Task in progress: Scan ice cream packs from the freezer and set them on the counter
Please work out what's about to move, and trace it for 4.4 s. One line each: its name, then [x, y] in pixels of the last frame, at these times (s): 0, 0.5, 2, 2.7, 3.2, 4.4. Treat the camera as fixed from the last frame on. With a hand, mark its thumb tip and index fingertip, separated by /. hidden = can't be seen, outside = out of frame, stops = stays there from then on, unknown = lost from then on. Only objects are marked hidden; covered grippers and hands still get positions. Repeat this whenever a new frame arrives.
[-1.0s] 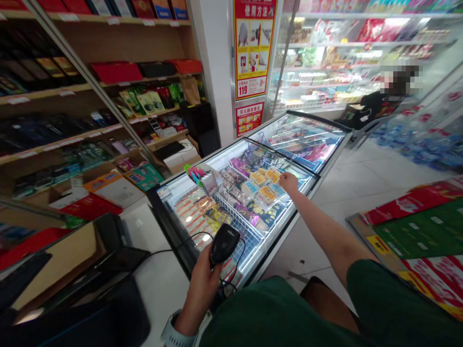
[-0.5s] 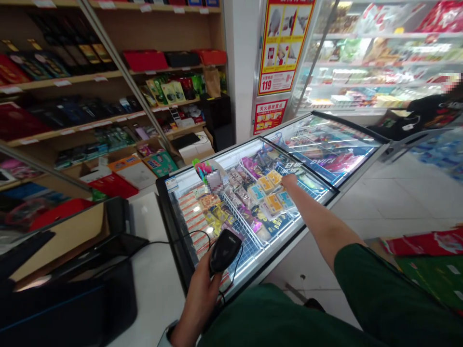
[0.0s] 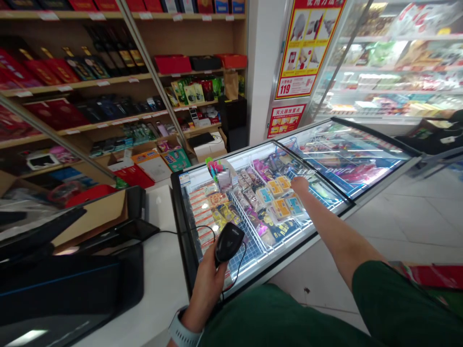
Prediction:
black handheld barcode scanner: [229, 243] [239, 230] [318, 240] [314, 248] [300, 249] [295, 240]
yellow-label clear pack: [281, 208] [281, 208] [281, 208] [278, 202] [253, 216] [235, 221]
left hand: [225, 257]/[223, 238] [245, 244]/[239, 231] [289, 219]/[289, 199] [280, 207]/[282, 202] [246, 217]/[242, 209] [234, 231]/[234, 228]
right hand: [292, 179]/[293, 179] [234, 261]/[232, 239] [308, 248]/[305, 248] [303, 255]/[300, 253] [289, 258]/[289, 254] [289, 251]/[287, 247]

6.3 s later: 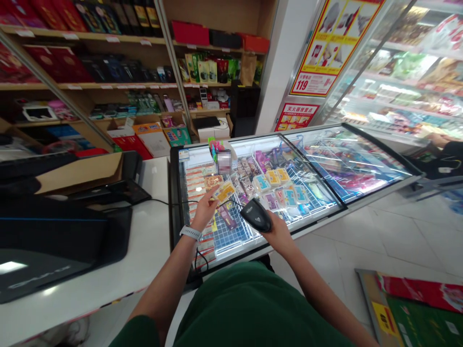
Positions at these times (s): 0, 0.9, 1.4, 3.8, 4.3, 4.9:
yellow-label clear pack: [224, 193] [218, 189] [218, 188] hidden [153, 211] [149, 217]

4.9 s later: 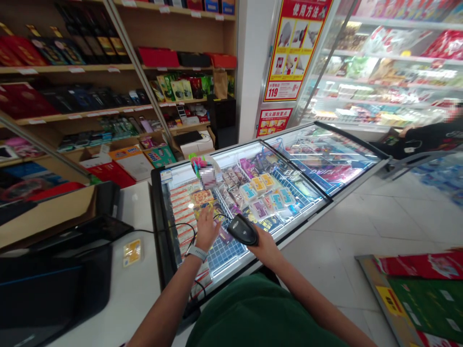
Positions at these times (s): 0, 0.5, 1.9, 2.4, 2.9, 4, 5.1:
black handheld barcode scanner: [242, 230] [247, 229] [246, 231] [247, 231] [246, 231] [249, 223] [248, 225]
purple-label clear pack: [258, 208] hidden [254, 210] [245, 207] [231, 215] [228, 219] [213, 215]
left hand: [219, 220]/[215, 208] [257, 221]/[263, 211] [257, 221]/[262, 215] [244, 208]/[246, 202] [226, 213]/[228, 210] [232, 222]/[230, 213] [205, 214]/[213, 212]
right hand: [251, 244]/[245, 231] [252, 242]/[248, 226] [251, 242]/[248, 228] [252, 243]/[247, 229] [252, 243]/[248, 228] [247, 235]/[249, 227] [247, 238]/[247, 227]

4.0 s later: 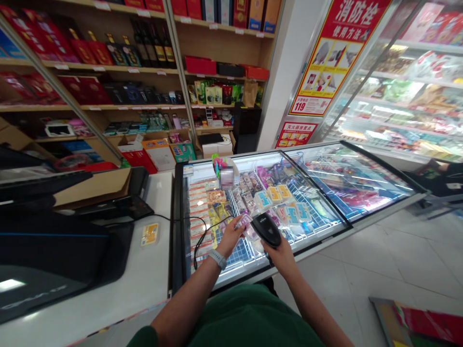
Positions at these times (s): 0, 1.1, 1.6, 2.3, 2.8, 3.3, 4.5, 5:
black handheld barcode scanner: [265, 229] [263, 232] [262, 231] [257, 229] [255, 231] [253, 228] [247, 228] [251, 226]
purple-label clear pack: [243, 222] [230, 215] [230, 209] [220, 199] stops
left hand: [247, 225]/[245, 217] [223, 213]/[230, 211] [224, 211]/[228, 210] [215, 204]/[215, 201] stops
right hand: [262, 241]/[264, 234] [262, 244]/[262, 233] [262, 245]/[262, 231] [262, 244]/[260, 234] [261, 245]/[258, 234] [258, 243]/[255, 230] [258, 244]/[252, 230] [260, 239]/[257, 228]

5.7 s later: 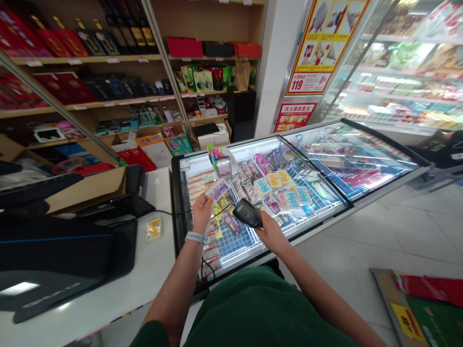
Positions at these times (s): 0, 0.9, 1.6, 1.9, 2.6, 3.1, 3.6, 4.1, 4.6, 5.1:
black handheld barcode scanner: [247, 214] [240, 220] [241, 224] [240, 225] [240, 226] [240, 226] [241, 225] [243, 222] [251, 218] [259, 217]
purple-label clear pack: [218, 191] [213, 194] [161, 223] [150, 228] [151, 227] [149, 227] stops
left hand: [214, 197]/[213, 192] [208, 200]/[208, 195] [163, 227]/[156, 225] [153, 232]/[144, 232] [163, 231]/[146, 233] [160, 231]/[138, 232] [168, 223]/[152, 219] [200, 215]/[194, 206] [236, 208]/[235, 199] [255, 196]/[251, 187]
right hand: [258, 226]/[253, 218] [255, 232]/[246, 219] [255, 235]/[247, 222] [255, 235]/[246, 223] [256, 236]/[246, 224] [256, 236]/[246, 223] [256, 237]/[246, 223] [258, 235]/[249, 221] [262, 233]/[257, 217] [266, 230]/[263, 216]

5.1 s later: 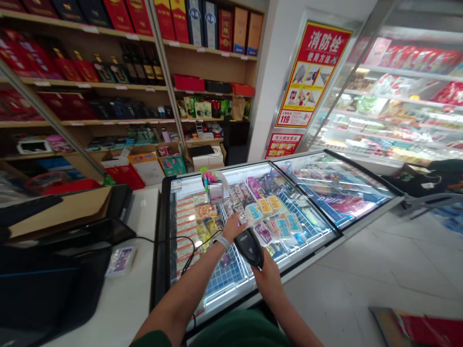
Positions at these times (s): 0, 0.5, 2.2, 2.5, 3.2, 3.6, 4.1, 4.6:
blue-label clear pack: [253, 212] [253, 211] hidden hidden [221, 223] [215, 224] [209, 220] [202, 218]
left hand: [245, 223]/[242, 212] [254, 213]/[244, 201] unknown
right hand: [256, 264]/[253, 247] [258, 260]/[256, 245] [261, 265]/[260, 247] [261, 267]/[259, 250] [259, 273]/[255, 252] [258, 272]/[255, 255] [253, 268]/[250, 253] [249, 267]/[245, 253]

